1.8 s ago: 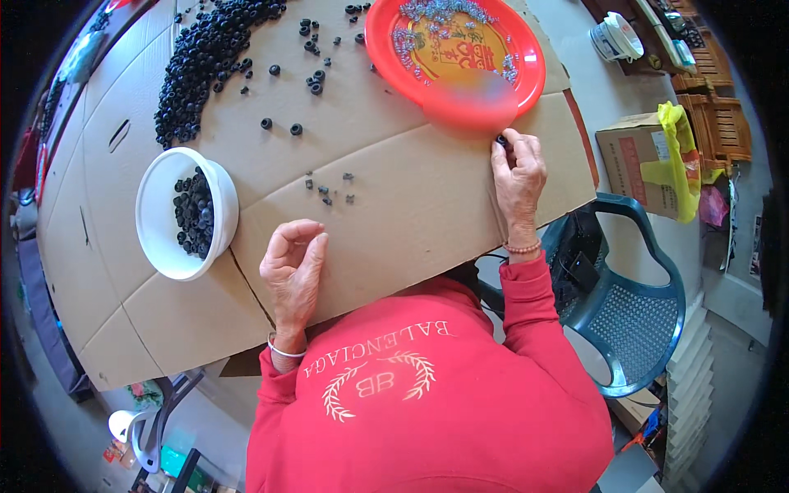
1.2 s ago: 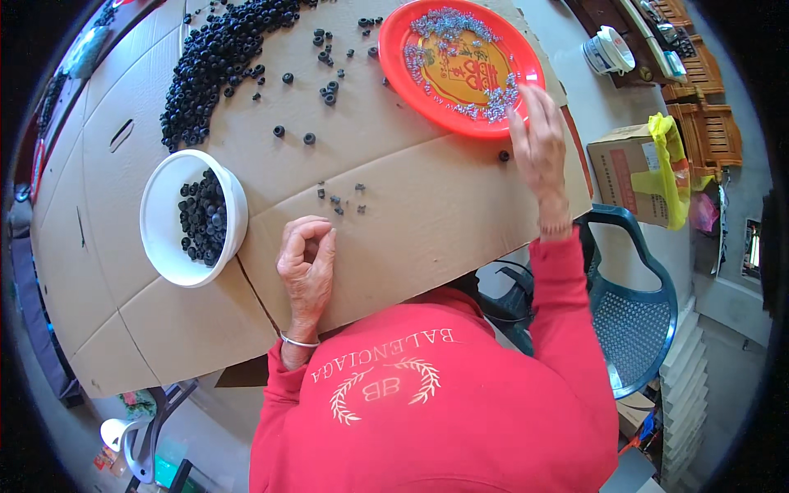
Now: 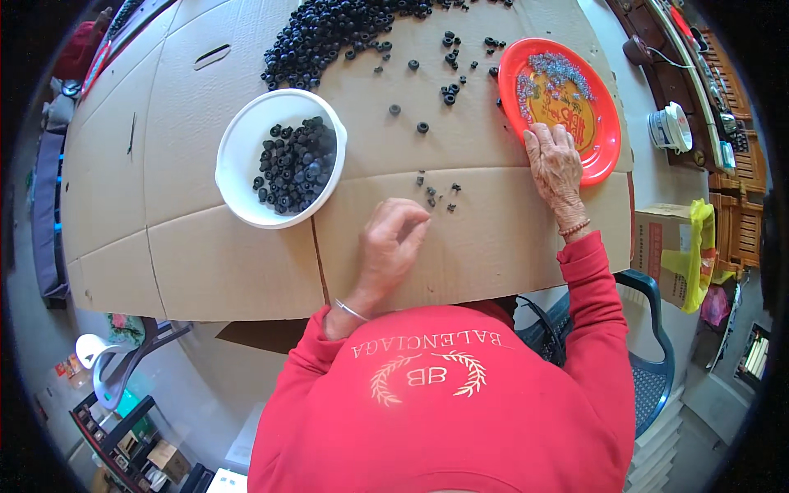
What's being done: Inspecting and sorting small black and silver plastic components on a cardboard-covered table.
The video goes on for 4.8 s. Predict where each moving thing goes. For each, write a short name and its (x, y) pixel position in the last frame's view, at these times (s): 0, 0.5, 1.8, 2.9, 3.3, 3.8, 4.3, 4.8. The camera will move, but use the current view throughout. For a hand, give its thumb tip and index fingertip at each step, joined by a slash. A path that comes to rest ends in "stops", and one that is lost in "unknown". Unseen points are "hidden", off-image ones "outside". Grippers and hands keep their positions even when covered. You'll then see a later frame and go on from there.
handful of small silver parts: hidden (551, 127) (452, 141) (431, 153) (441, 156) stops
left hand: (421, 222)/(421, 219) (433, 235)/(432, 216) unknown
right hand: (526, 134)/(534, 128) (527, 125)/(540, 132) (484, 101)/(453, 101) (427, 151)/(424, 137) (440, 146)/(437, 136) (463, 176)/(457, 165) (458, 180)/(455, 167) (401, 92)/(399, 70)

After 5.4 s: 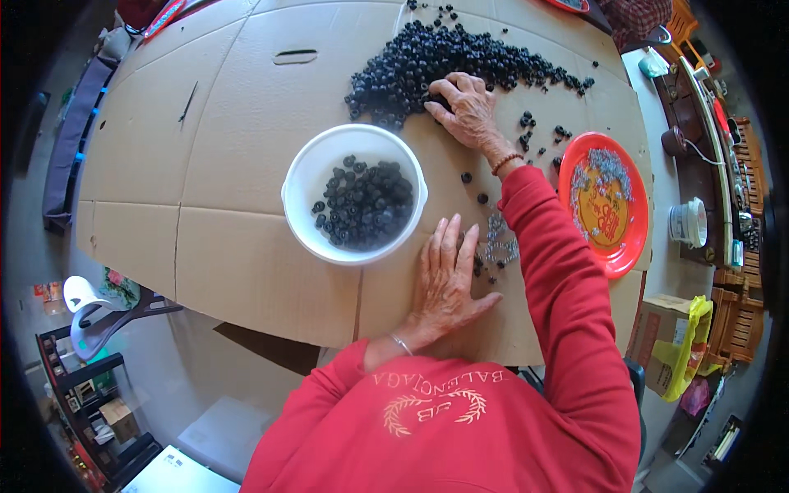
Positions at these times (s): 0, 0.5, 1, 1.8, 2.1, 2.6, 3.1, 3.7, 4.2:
handful of black plastic caps: (449, 94) (436, 155) (433, 176) (432, 231) (440, 253) (459, 267) stops
left hand: (493, 295)/(472, 226) (490, 289)/(469, 221) (463, 288)/(422, 227) (451, 266)/(411, 227) (447, 266)/(417, 228) (465, 288)/(453, 241) (463, 294)/(447, 238) (464, 308)/(458, 252) (461, 299)/(456, 249)
right hand: (427, 110)/(432, 92) (419, 161)/(414, 141) (413, 174)/(411, 156) (421, 235)/(416, 220) (432, 258)/(429, 241) (467, 263)/(460, 250) (479, 284)/(475, 266) (464, 309)/(469, 265) (463, 293)/(470, 248)

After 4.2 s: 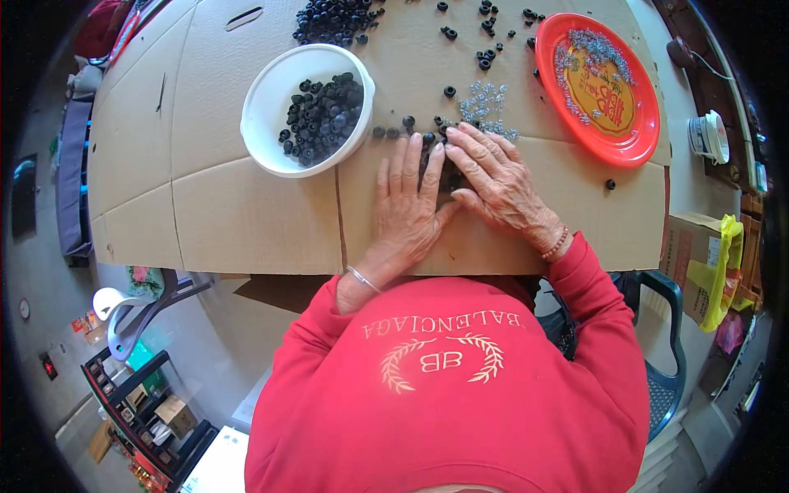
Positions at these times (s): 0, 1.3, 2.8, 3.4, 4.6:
handful of black plastic caps: (445, 160) (462, 157) (453, 156) stops
left hand: (457, 205)/(437, 149) (460, 199)/(427, 136) (427, 205)/(425, 177) (410, 202)/(407, 184) (426, 206)/(435, 185)
right hand: (455, 194)/(451, 144) (498, 173)/(503, 141) (459, 202)/(456, 180) (478, 201)/(476, 188) (508, 199)/(510, 194)

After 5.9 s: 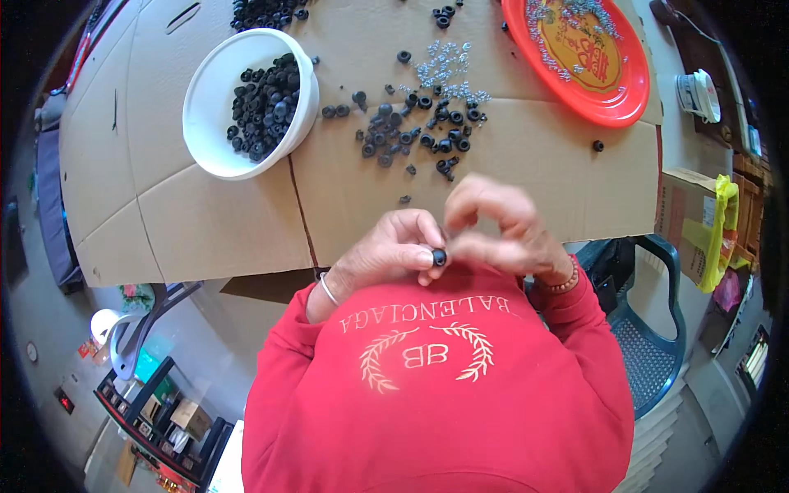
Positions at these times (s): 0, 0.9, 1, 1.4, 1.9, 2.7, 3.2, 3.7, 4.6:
round black plastic cap: (438, 258) (423, 209) (421, 210) (420, 211) (422, 214) (427, 217) (423, 216) (433, 209) (442, 224)
small black plastic plug: hidden hidden hidden hidden hidden (467, 138) (477, 168) (470, 209) (454, 227)
left hand: (426, 257)/(431, 244) (409, 212)/(417, 195) (408, 212)/(416, 195) (409, 211)/(415, 197) (411, 216)/(413, 200) (417, 216)/(422, 204) (412, 216)/(418, 203) (415, 210)/(421, 192) (425, 220)/(434, 208)
right hand: (457, 237)/(469, 219) (483, 144)/(482, 134) (482, 151)/(480, 141) (478, 133)/(472, 115) (493, 140)/(492, 128) (474, 138)/(472, 127) (482, 172)/(473, 155) (472, 213)/(477, 198) (457, 226)/(465, 220)

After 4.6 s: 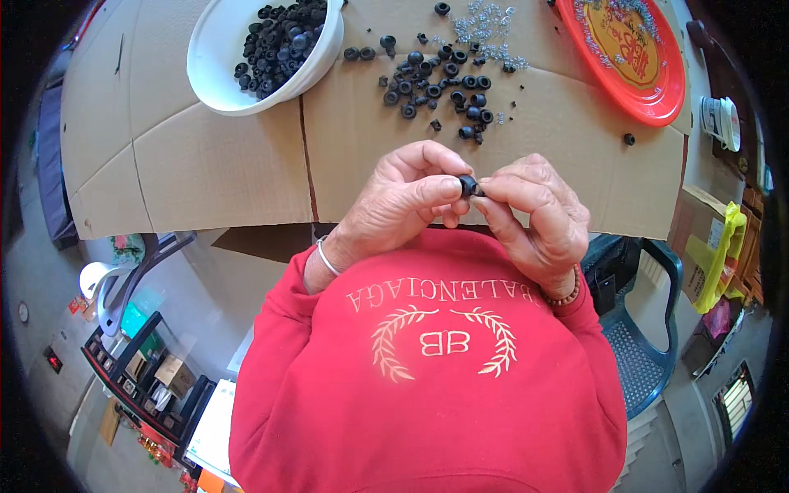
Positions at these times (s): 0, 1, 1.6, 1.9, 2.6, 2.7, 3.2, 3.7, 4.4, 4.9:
round black plastic cap: (466, 186) (456, 190) (451, 236) (455, 209) (451, 173) (453, 177) (461, 173) (467, 168) stops
small black plastic plug: (480, 191) (465, 198) (463, 205) (462, 208) (463, 178) (464, 182) (473, 176) stops
left hand: (448, 180)/(458, 168) (448, 185)/(447, 153) (444, 226)/(442, 197) (445, 207)/(445, 183) (439, 176)/(441, 157) (442, 180)/(443, 162) (446, 173)/(450, 161) (454, 171)/(454, 156) (449, 167)/(447, 156) (449, 164)/(452, 153)
right hand: (481, 191)/(494, 184) (468, 214)/(457, 182) (456, 245)/(458, 227) (459, 228)/(462, 205) (467, 185)/(474, 171) (470, 186)/(475, 172) (474, 184)/(482, 176) (476, 178)/(487, 167) (475, 184)/(480, 164) (479, 175)/(484, 165)

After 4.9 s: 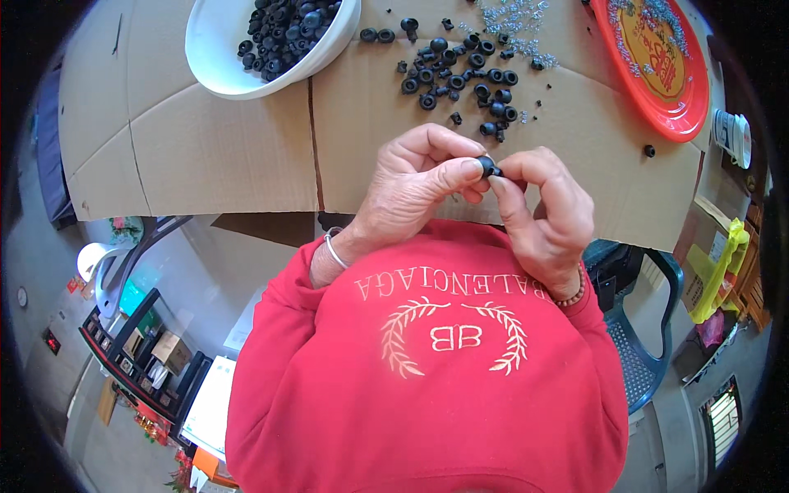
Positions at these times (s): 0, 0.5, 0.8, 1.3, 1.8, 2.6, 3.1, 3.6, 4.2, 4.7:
small black plastic plug: (497, 173) (505, 159) (504, 158) (498, 163) (494, 166) (492, 166) (488, 164) (498, 160) (490, 161) (485, 162)
left hand: (469, 162)/(473, 150) (466, 158)/(477, 144) (455, 147)/(470, 134) (464, 155)/(472, 137) (467, 158)/(474, 142) (463, 155)/(471, 140) (459, 155)/(468, 140) stops
right hand: (500, 176)/(507, 168) (512, 165)/(520, 158) (508, 168)/(517, 155) (500, 170)/(512, 162) (496, 172)/(506, 165) (493, 171)/(506, 164) (488, 167)/(498, 162) (498, 167)/(507, 158) (487, 168)/(499, 158) (483, 169)/(495, 161)

